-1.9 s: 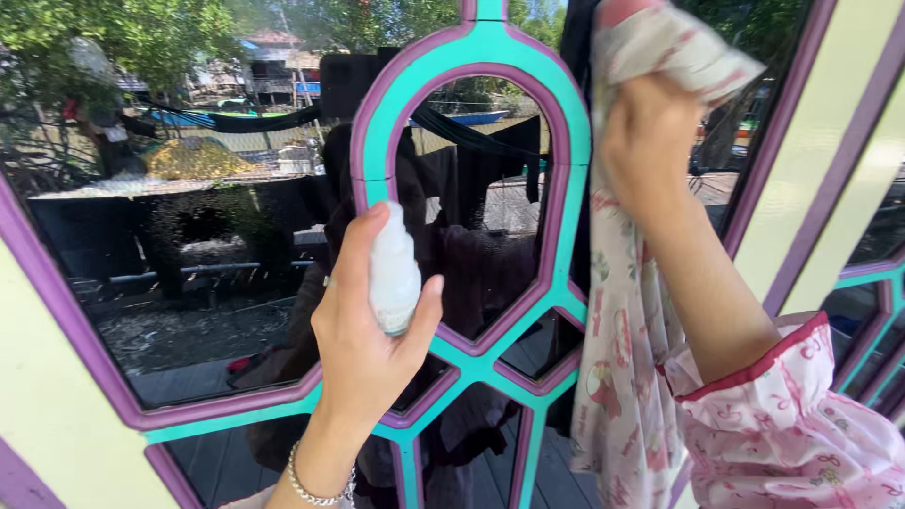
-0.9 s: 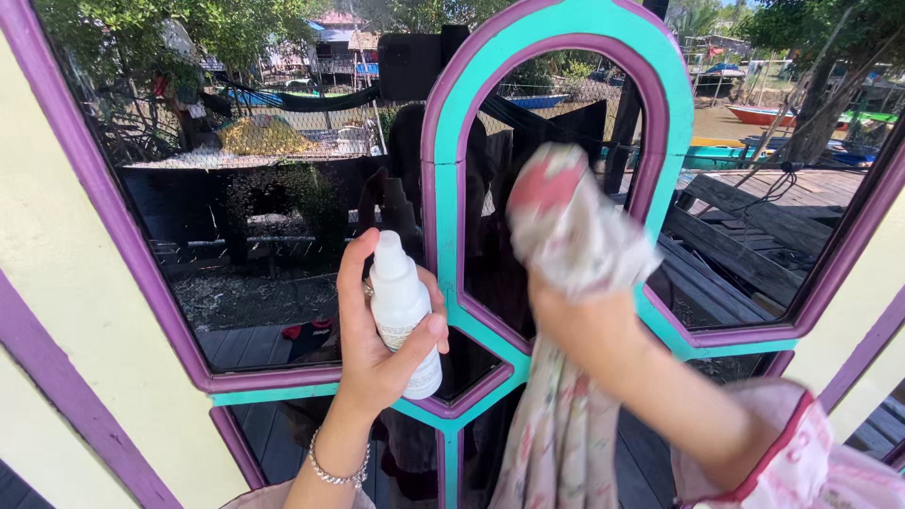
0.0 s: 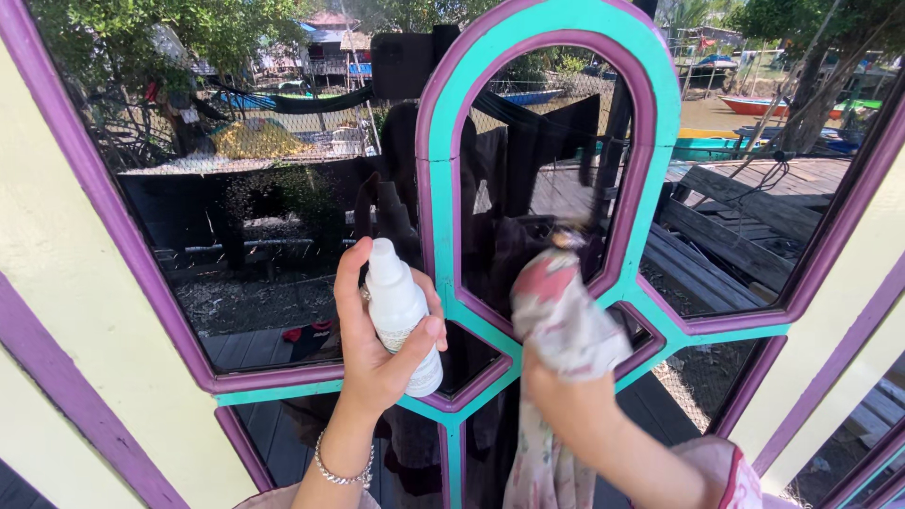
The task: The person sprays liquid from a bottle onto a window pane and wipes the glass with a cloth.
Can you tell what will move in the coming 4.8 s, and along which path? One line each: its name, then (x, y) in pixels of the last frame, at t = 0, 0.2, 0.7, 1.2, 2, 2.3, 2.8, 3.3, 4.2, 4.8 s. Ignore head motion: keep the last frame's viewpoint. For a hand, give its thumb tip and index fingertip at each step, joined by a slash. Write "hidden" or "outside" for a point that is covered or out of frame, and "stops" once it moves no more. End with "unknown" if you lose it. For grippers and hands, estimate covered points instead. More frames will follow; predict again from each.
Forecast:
pale pink patterned cloth: (563, 353) (571, 328) (543, 357) (566, 289) (523, 293) (523, 340) (557, 260) (561, 347) (567, 265) (534, 293)
left hand: (435, 321)/(371, 242) (435, 319)/(368, 243) (434, 319)/(365, 240) (430, 317)/(361, 241) (426, 319)/(352, 241) (428, 318)/(354, 240) (416, 317)/(340, 241) (422, 320)/(349, 243) (419, 320)/(345, 244) (420, 320)/(339, 245)
right hand: (542, 327)/(541, 300) (563, 290)/(561, 262) (523, 341)/(507, 308) (554, 263)/(545, 247) (498, 283)/(485, 248) (495, 335)/(477, 299) (551, 188)/(544, 159) (544, 321)/(543, 289) (553, 188)/(540, 155) (513, 259)/(490, 239)

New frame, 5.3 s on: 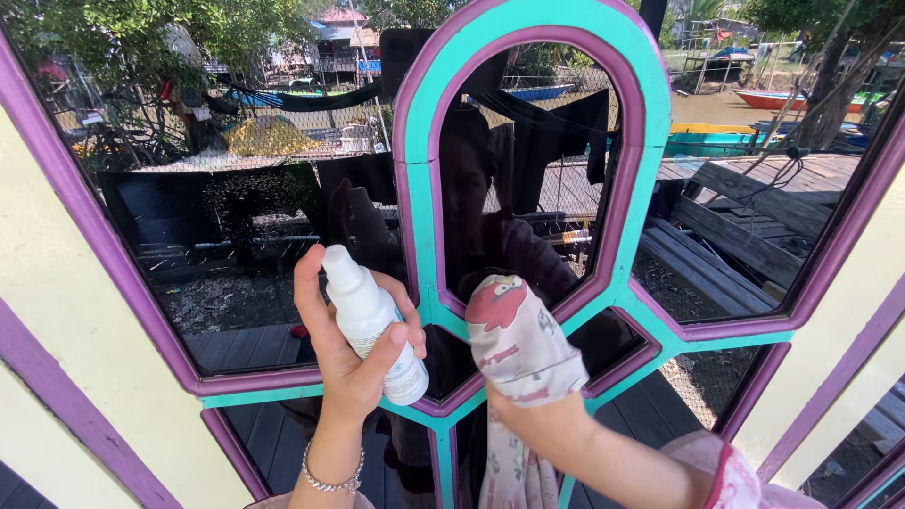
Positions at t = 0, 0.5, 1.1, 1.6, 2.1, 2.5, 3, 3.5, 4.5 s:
white spray bottle: (372, 322) (369, 321) (373, 319) (377, 319) (378, 320) (372, 319) (373, 321) (368, 323) (265, 331)
pale pink patterned cloth: (520, 375) (558, 290) (572, 291) (540, 392) (573, 287) (538, 380) (548, 275) (567, 291) (561, 216)
left hand: (401, 321)/(318, 246) (398, 321)/(314, 245) (405, 321)/(322, 246) (411, 327)/(339, 246) (411, 326)/(339, 244) (404, 326)/(330, 246) (408, 325)/(331, 245) (402, 326)/(325, 244) (308, 322)/(202, 245)
right hand: (497, 360)/(485, 325) (555, 216)/(555, 192) (567, 248)/(569, 205) (519, 376)/(520, 335) (577, 209)/(564, 174) (520, 370)/(510, 338) (547, 226)/(524, 195) (581, 222)/(573, 198) (583, 55)/(568, 49)

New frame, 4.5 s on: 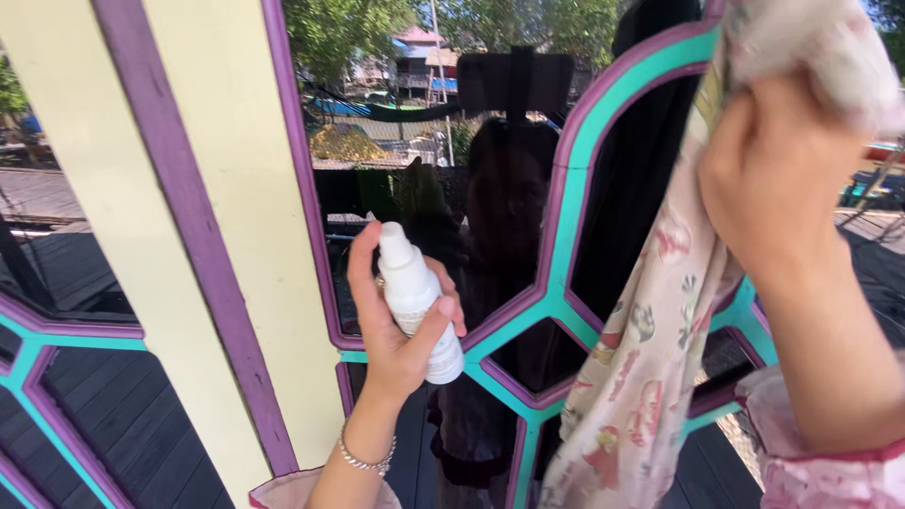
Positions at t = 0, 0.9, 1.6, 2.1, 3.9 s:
white spray bottle: (417, 301) (303, 269) (295, 297) (271, 301) (271, 247)
pale pink patterned cloth: (679, 240) hidden (490, 238) (410, 352) hidden
left hand: (450, 300)/(382, 225) (333, 250)/(244, 180) (334, 278)/(260, 222) (298, 280)/(221, 228) (300, 220)/(182, 173)

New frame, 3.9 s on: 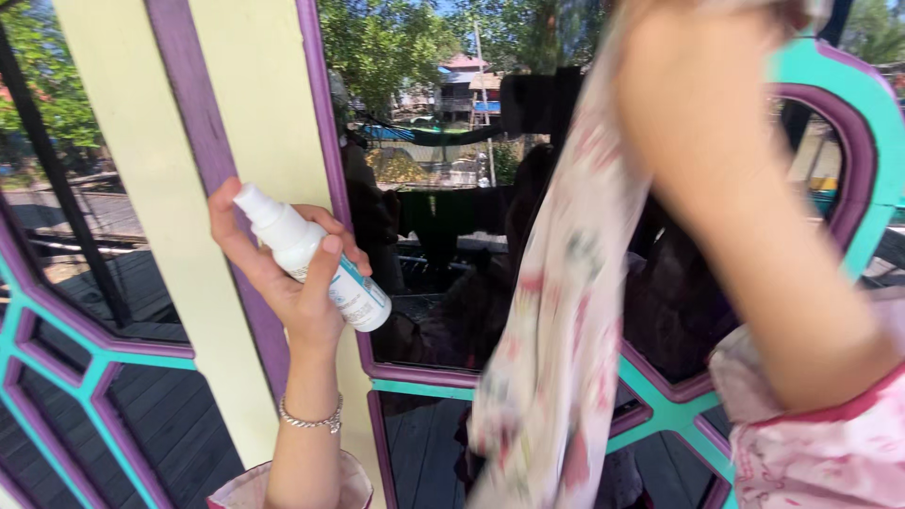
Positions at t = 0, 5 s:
white spray bottle: (311, 256) (345, 256)
left hand: (337, 232)/(238, 190) (377, 235)/(292, 189)

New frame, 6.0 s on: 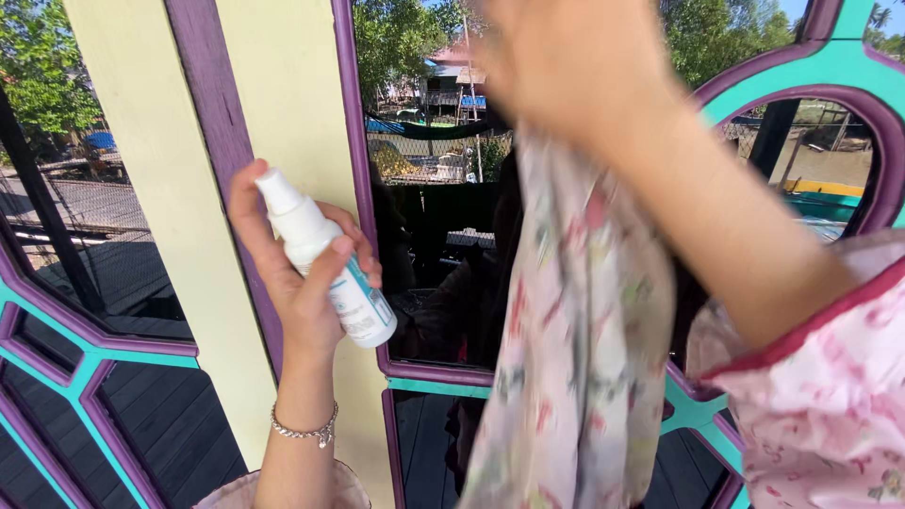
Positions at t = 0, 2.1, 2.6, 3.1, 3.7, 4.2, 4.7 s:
white spray bottle: (325, 259) (345, 240) (316, 257) (337, 263) (340, 275) (324, 279) (329, 283)
pale pink patterned cloth: (580, 304) hidden (512, 335) (649, 316) (563, 290) (494, 367) (545, 278)
left hand: (354, 231)/(265, 164) (380, 209)/(262, 172) (348, 226)/(213, 182) (380, 238)/(253, 188) (385, 252)/(271, 205) (364, 259)/(253, 219) (367, 262)/(262, 224)

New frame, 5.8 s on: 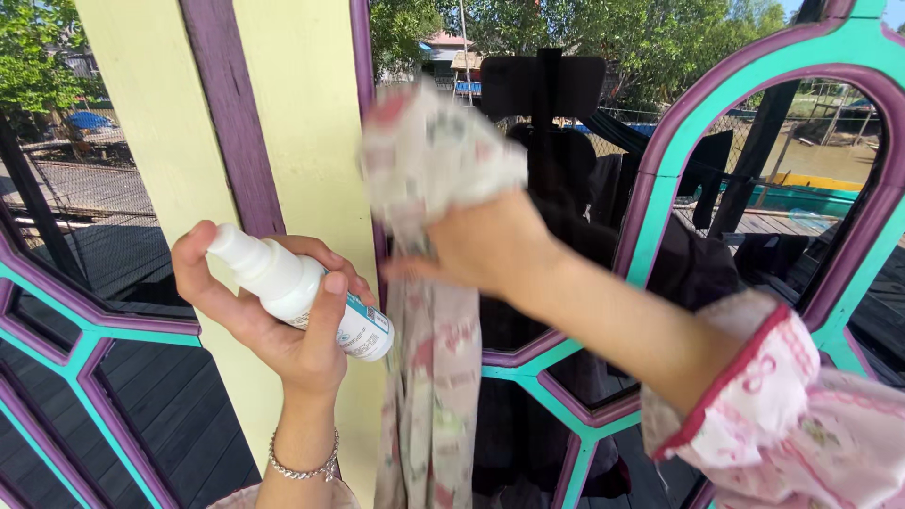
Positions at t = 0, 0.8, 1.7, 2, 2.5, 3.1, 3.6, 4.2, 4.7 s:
white spray bottle: (303, 293) (351, 300) (401, 307) (393, 299) (393, 249) (316, 269) (299, 298) (360, 320) (496, 391)
pale pink patterned cloth: (431, 276) (494, 277) (538, 268) (516, 315) (561, 247) (538, 249) (463, 320) (439, 402) (586, 425)
left hand: (337, 263)/(214, 236) (391, 278)/(294, 242) (436, 299)/(370, 249) (428, 286)/(354, 236) (430, 226)/(324, 182) (353, 243)/(213, 213) (338, 261)/(191, 235) (405, 303)/(299, 254) (525, 384)/(502, 341)
right hand: (391, 278)/(389, 159) (541, 35)/(562, 41) (489, 148)/(571, 86) (450, 280)/(501, 224) (527, 120)/(616, 60) (408, 105)/(456, 78) (444, 272)/(429, 232) (427, 368)/(431, 355) (566, 385)/(563, 349)

